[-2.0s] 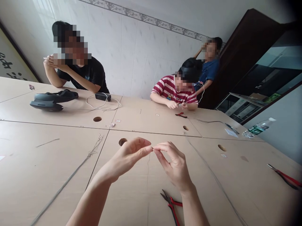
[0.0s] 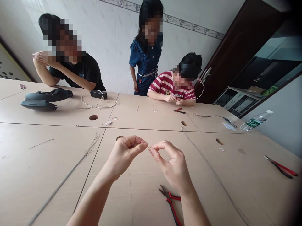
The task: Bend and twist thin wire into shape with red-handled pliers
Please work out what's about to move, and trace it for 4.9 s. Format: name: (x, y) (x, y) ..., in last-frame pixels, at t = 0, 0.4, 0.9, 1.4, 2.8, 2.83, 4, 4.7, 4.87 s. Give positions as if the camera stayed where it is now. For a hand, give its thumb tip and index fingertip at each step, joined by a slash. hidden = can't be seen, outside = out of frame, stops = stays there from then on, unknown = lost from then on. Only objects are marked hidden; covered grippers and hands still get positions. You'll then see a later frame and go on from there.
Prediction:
thin wire strand: (148, 148) (150, 145) (152, 144) (153, 144) (148, 144) (148, 142) (142, 135) (132, 145) (140, 145)
left hand: (149, 143)/(145, 151) (150, 141)/(148, 149) (151, 141)/(150, 149) (150, 139)/(151, 147) (110, 120)/(123, 121) (115, 121)/(127, 123) (133, 144)/(143, 161) (110, 122)/(124, 118) (134, 130)/(143, 135)
right hand: (153, 149)/(153, 155) (155, 148)/(155, 154) (153, 147)/(153, 150) (157, 147)/(156, 151) (154, 145)/(153, 150) (154, 144)/(153, 149) (147, 136)/(145, 140) (141, 147)/(138, 152) (145, 146)/(141, 150)

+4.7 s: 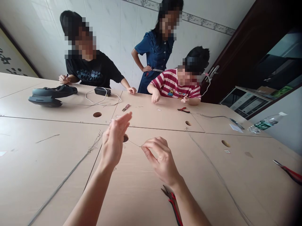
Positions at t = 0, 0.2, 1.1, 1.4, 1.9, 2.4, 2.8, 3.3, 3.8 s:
thin wire strand: (136, 144) (144, 145) (148, 144) (147, 143) (145, 142) (149, 142) stops
left hand: (115, 120)/(129, 116) (139, 129)/(148, 135) (143, 143)/(143, 148) (142, 142)/(141, 148) (140, 140)/(140, 145) (144, 142)/(142, 148) (143, 142)/(142, 147) (142, 141)/(142, 146) (144, 142)/(144, 148)
right hand: (145, 147)/(142, 152) (150, 146)/(146, 150) (151, 144)/(149, 147) (150, 145)/(149, 147) (150, 145)/(149, 148) (154, 143)/(151, 146) (153, 146)/(151, 151) (159, 141)/(155, 140) (152, 143)/(150, 146)

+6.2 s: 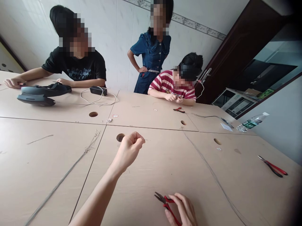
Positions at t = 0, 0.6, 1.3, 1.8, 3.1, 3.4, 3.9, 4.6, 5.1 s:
thin wire strand: (146, 140) (147, 142) (147, 141) (149, 142) (153, 146) stops
red and black pliers: (166, 202) (156, 157) (154, 149) (155, 148) (157, 148) stops
left hand: (141, 141)/(142, 145) (143, 141)/(144, 146) (145, 140)/(145, 146) (148, 143)/(147, 147) (151, 146)/(149, 152) (151, 144)/(141, 152) stops
right hand: (168, 209)/(170, 198) (155, 167)/(156, 155) (154, 160)/(155, 148) (155, 159)/(156, 146) (157, 157)/(156, 153) stops

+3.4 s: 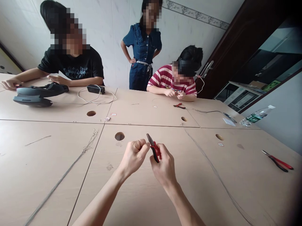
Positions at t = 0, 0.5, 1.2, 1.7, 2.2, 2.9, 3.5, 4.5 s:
thin wire strand: (150, 145) (150, 145) (150, 145) (150, 145) (151, 146) (149, 141) (146, 141) (143, 138)
red and black pliers: (154, 148) (154, 147) (155, 146) (156, 146) (156, 146) (155, 147) (153, 147) (155, 140)
left hand: (148, 143)/(137, 152) (147, 144)/(137, 152) (148, 144)/(137, 152) (148, 144)/(138, 151) (148, 146)/(137, 153) (143, 144)/(147, 146) (146, 138)/(144, 145) (141, 136)/(139, 142)
right hand: (156, 156)/(154, 151) (155, 156)/(154, 151) (156, 156)/(155, 151) (156, 155)/(155, 151) (156, 157)/(155, 152) (155, 157)/(153, 151) (153, 158)/(151, 152) (145, 138)/(146, 143)

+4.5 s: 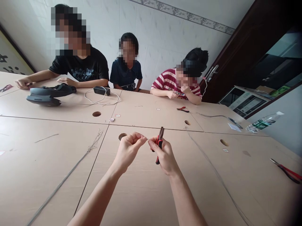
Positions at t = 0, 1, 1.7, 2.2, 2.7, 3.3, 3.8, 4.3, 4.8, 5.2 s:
thin wire strand: (148, 139) (145, 139) (153, 159) (155, 148) (160, 153) (149, 142) (143, 145) (147, 146) (156, 143) (159, 154)
red and black pliers: (159, 142) (172, 140) (181, 139) (172, 143) (171, 143) (165, 144) (162, 147) (166, 147) (172, 145) (170, 144)
left hand: (146, 137)/(144, 144) (101, 143)/(102, 147) unknown
right hand: (150, 140)/(151, 145) (162, 138)/(164, 142) (171, 136)/(173, 140) (162, 144)/(164, 149) (161, 143)/(163, 147) (156, 143)/(158, 149) (151, 149)/(154, 154) (154, 148)/(158, 155) (161, 144)/(163, 150) (160, 143)/(162, 150)

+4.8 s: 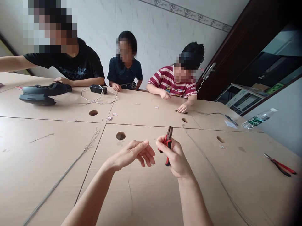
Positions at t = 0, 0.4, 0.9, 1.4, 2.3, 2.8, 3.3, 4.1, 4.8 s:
thin wire strand: (152, 141) (156, 152) (150, 146) (145, 141) (144, 145) (145, 145) (146, 144) (145, 144) (137, 136)
red and black pliers: (168, 142) (167, 141) (164, 142) (161, 143) (156, 147) (157, 145) (157, 145) (156, 144) (158, 142)
left hand: (150, 139)/(155, 158) (157, 154)/(157, 179) (154, 156)/(160, 190) (117, 121)/(132, 118) (143, 136)/(141, 152) (140, 142)/(140, 149) (142, 141)/(141, 148) (141, 143)/(140, 148) (134, 137)/(134, 140)
right hand: (157, 141)/(159, 147) (156, 140)/(158, 147) (155, 141)/(157, 148) (151, 143)/(153, 149) (145, 145)/(148, 152) (147, 145)/(150, 151) (147, 144)/(149, 150) (146, 144)/(148, 150) (156, 141)/(154, 135)

